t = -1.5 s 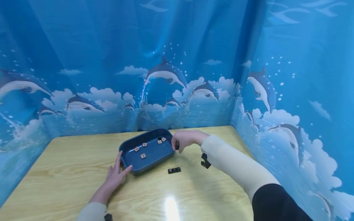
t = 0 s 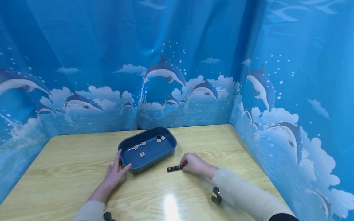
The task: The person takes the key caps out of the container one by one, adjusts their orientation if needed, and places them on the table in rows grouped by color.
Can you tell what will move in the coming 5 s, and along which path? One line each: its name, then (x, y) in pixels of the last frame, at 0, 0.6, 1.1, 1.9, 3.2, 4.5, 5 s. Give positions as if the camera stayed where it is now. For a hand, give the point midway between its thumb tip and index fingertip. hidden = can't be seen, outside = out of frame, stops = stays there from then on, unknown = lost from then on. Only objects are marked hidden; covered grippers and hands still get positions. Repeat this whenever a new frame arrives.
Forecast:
right hand: (181, 169) (181, 168) (181, 168) (180, 168) (176, 155) (152, 138) (152, 141)

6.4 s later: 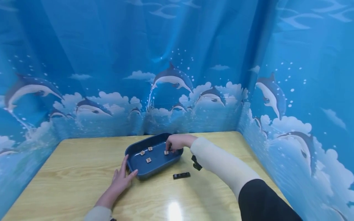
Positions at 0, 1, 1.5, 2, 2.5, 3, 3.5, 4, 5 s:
black key cap: (169, 149) (185, 159) (191, 168) (192, 172) stops
right hand: (168, 150) (183, 162) (191, 170) (192, 174) stops

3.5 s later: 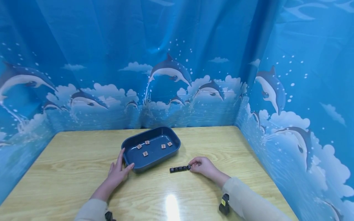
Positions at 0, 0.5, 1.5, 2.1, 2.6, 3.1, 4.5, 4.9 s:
right hand: (189, 168) (188, 168) (188, 168) (188, 168) (188, 168) (187, 161) (159, 148) (158, 150)

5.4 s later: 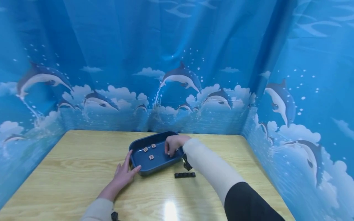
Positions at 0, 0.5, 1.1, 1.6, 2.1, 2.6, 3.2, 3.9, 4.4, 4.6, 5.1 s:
pink key cap: (169, 152) (173, 151) (180, 161) (181, 169) (179, 180) stops
right hand: (168, 155) (173, 155) (179, 166) (179, 172) (178, 182) (177, 184) (177, 183) (177, 181) (171, 161) (162, 156) (151, 157)

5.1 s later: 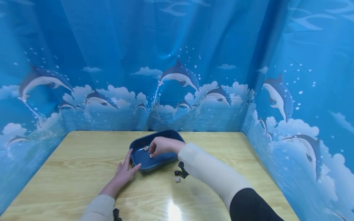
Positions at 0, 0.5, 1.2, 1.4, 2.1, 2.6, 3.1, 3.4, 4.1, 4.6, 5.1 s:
pink key cap: (152, 155) (152, 155) (154, 157) (155, 154) (167, 152) (176, 161) (180, 170) (182, 173) (183, 179) stops
right hand: (150, 156) (144, 155) (151, 158) (154, 156) (167, 157) (173, 164) (179, 172) (181, 175) (181, 182) stops

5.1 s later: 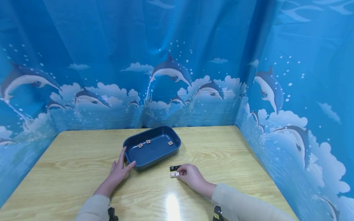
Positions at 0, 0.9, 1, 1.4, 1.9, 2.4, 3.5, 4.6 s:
right hand: (176, 176) (176, 175) (176, 174) (175, 162) (171, 148) (166, 144) (164, 149) (177, 147)

